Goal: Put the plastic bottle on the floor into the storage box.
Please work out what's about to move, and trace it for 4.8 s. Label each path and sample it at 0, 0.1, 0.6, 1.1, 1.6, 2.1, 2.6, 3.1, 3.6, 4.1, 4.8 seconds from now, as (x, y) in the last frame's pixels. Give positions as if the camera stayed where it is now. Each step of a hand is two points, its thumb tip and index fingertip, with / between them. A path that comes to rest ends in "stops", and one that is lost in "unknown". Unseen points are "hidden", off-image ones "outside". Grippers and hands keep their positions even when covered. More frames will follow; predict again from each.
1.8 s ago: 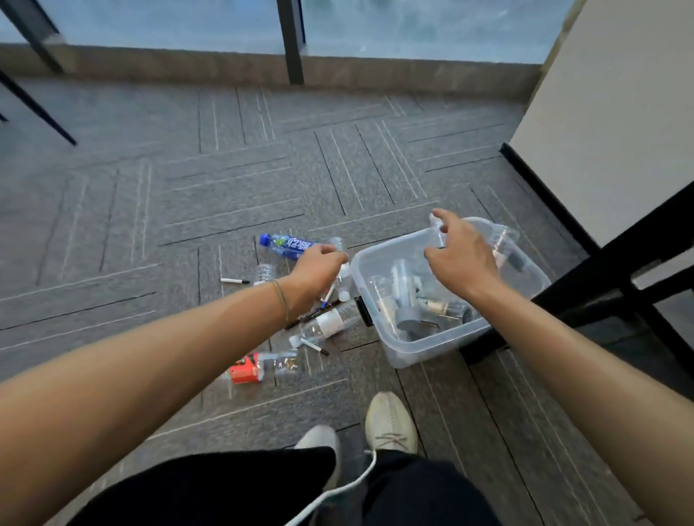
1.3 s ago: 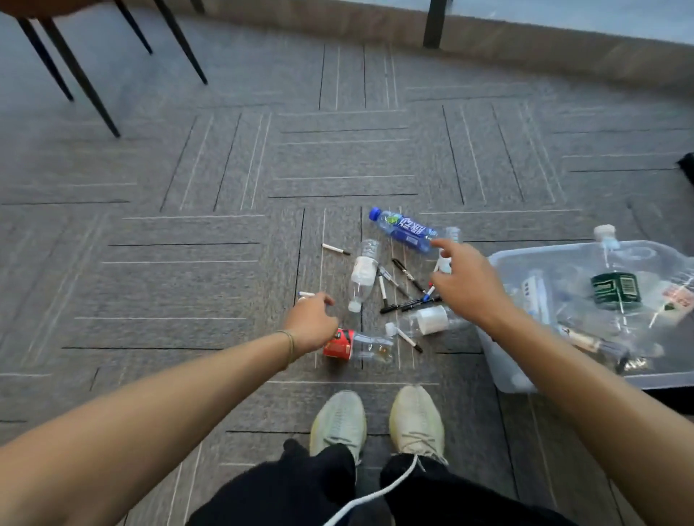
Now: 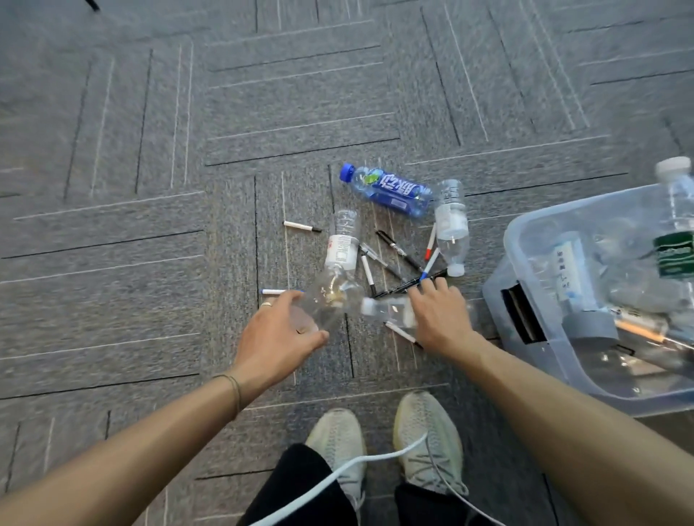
red-label bottle with yellow cap: (304, 318) (312, 303) (396, 275) (573, 281) stops
small clear bottle with white label: (418, 314) (395, 298) (616, 263) (628, 291) (628, 291) (628, 291) (628, 291) (628, 291) (628, 291) hidden hidden
clear bottle with white label and cap: (342, 252) (342, 252) (342, 252) (342, 252) (342, 252) (342, 252) (327, 233) (346, 218) (628, 235) (682, 263) (659, 287)
blue drink bottle: (388, 190) (388, 190) (388, 190) (388, 190) (388, 190) (388, 190) (381, 187) (401, 169) outside outside (673, 261)
left hand: (331, 332)/(306, 292) (341, 323)/(310, 287) (475, 241)/(417, 220) (673, 245)/(596, 266) (420, 257)/(422, 259) (370, 245)/(326, 225) (342, 215)/(307, 196) (366, 193)/(317, 172) outside/(591, 179) outside/(609, 210) (494, 216)/(469, 206)
right hand: (416, 322)/(415, 300) (395, 311)/(408, 285) (655, 267)/(688, 232) outside (607, 217)/(580, 180) (436, 207)/(427, 190) (384, 196)/(390, 160) (396, 179)/(417, 133) outside outside (593, 184)/(587, 142)

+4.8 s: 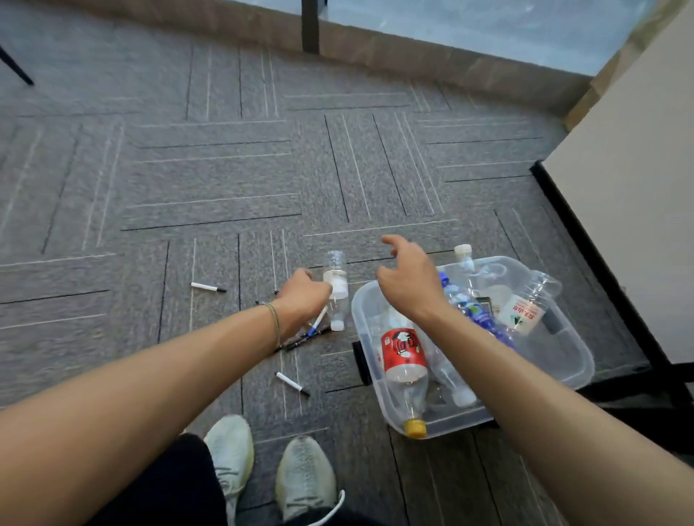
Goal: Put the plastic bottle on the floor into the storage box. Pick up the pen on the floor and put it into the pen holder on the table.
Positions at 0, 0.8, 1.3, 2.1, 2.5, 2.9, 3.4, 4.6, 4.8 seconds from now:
clear bottle with white label and cap: (337, 289) (326, 272) (472, 207) hidden hidden hidden hidden hidden hidden
bunch of black pens and blue-capped marker: (179, 348) (179, 348) (179, 348) (179, 348) (179, 348) (182, 350) (186, 351) (210, 293) (217, 297)
bunch of white markers and black pen: (292, 383) (292, 383) (292, 383) (292, 383) (292, 383) (291, 382) (261, 345) (269, 320) (267, 324)
left hand: (331, 288)/(321, 279) (250, 305)/(244, 292) (348, 273)/(346, 251) (355, 305)/(360, 304) (245, 340)/(256, 338) (194, 352)/(201, 351) (185, 347)/(189, 336) (222, 282)/(213, 303) (227, 285)/(224, 304)
right hand: (383, 270)/(386, 240) (318, 288)/(329, 251) (446, 244)/(514, 182) (491, 279)/(524, 220) (291, 349)/(284, 350) (284, 379)/(289, 376) (254, 348)/(259, 348) (262, 312)/(271, 314) (262, 318)/(269, 324)

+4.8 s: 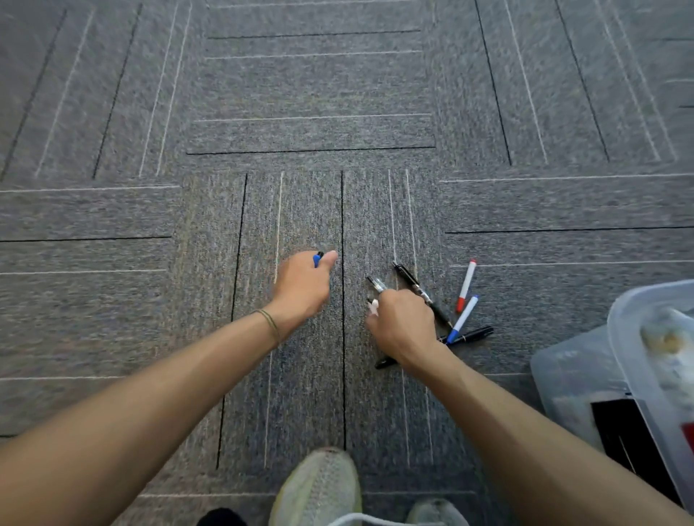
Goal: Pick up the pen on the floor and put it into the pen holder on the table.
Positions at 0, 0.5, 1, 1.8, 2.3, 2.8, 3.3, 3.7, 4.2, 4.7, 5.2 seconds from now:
bunch of black pens and blue-capped marker: (314, 266) (401, 347) (382, 322) (398, 311) (408, 318) (374, 291) (363, 294) (437, 327) (490, 290) hidden hidden
bunch of white markers and black pen: (380, 312) (478, 280) (490, 300) (461, 304) (495, 246) (476, 264) (414, 284) (500, 213) (566, 242) hidden hidden
left hand: (332, 250)/(326, 279) (423, 362)/(411, 332) (384, 318)/(371, 337) (391, 311)/(403, 299) (401, 309)/(392, 313) (393, 275)/(386, 300) (382, 297)/(372, 312) (451, 334)/(437, 327) (495, 289)/(483, 306) unknown
right hand: (377, 306)/(386, 316) (460, 260)/(449, 292) (474, 290)/(484, 307) (465, 305)/(464, 298) (492, 239)/(482, 261) (467, 265)/(475, 277) (406, 288)/(424, 282) (487, 196)/(482, 224) (524, 209)/(537, 238) unknown

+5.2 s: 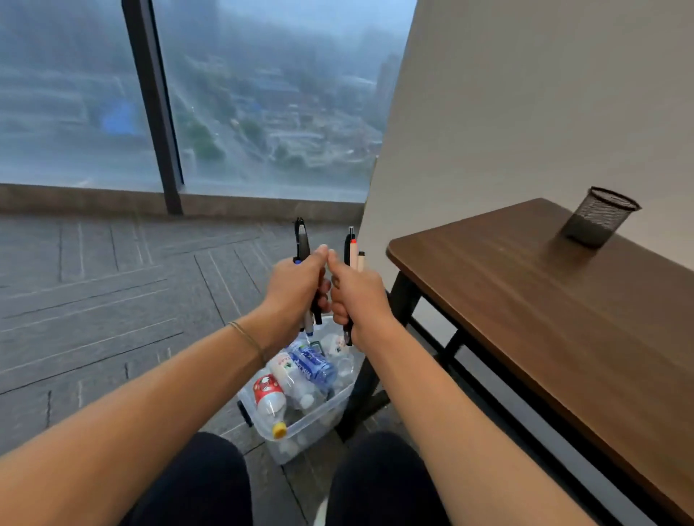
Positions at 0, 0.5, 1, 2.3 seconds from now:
bunch of black pens and blue-capped marker: (305, 273) (594, 207) (640, 150) (600, 188)
bunch of white markers and black pen: (350, 282) (632, 235) outside (666, 195)
left hand: (326, 249)/(323, 276) (621, 194)/(627, 220) (665, 144)/(656, 153) (615, 190)/(614, 200)
right hand: (327, 254)/(334, 280) (599, 214)/(626, 230) (676, 166)/(689, 176) (665, 170)/(648, 186)

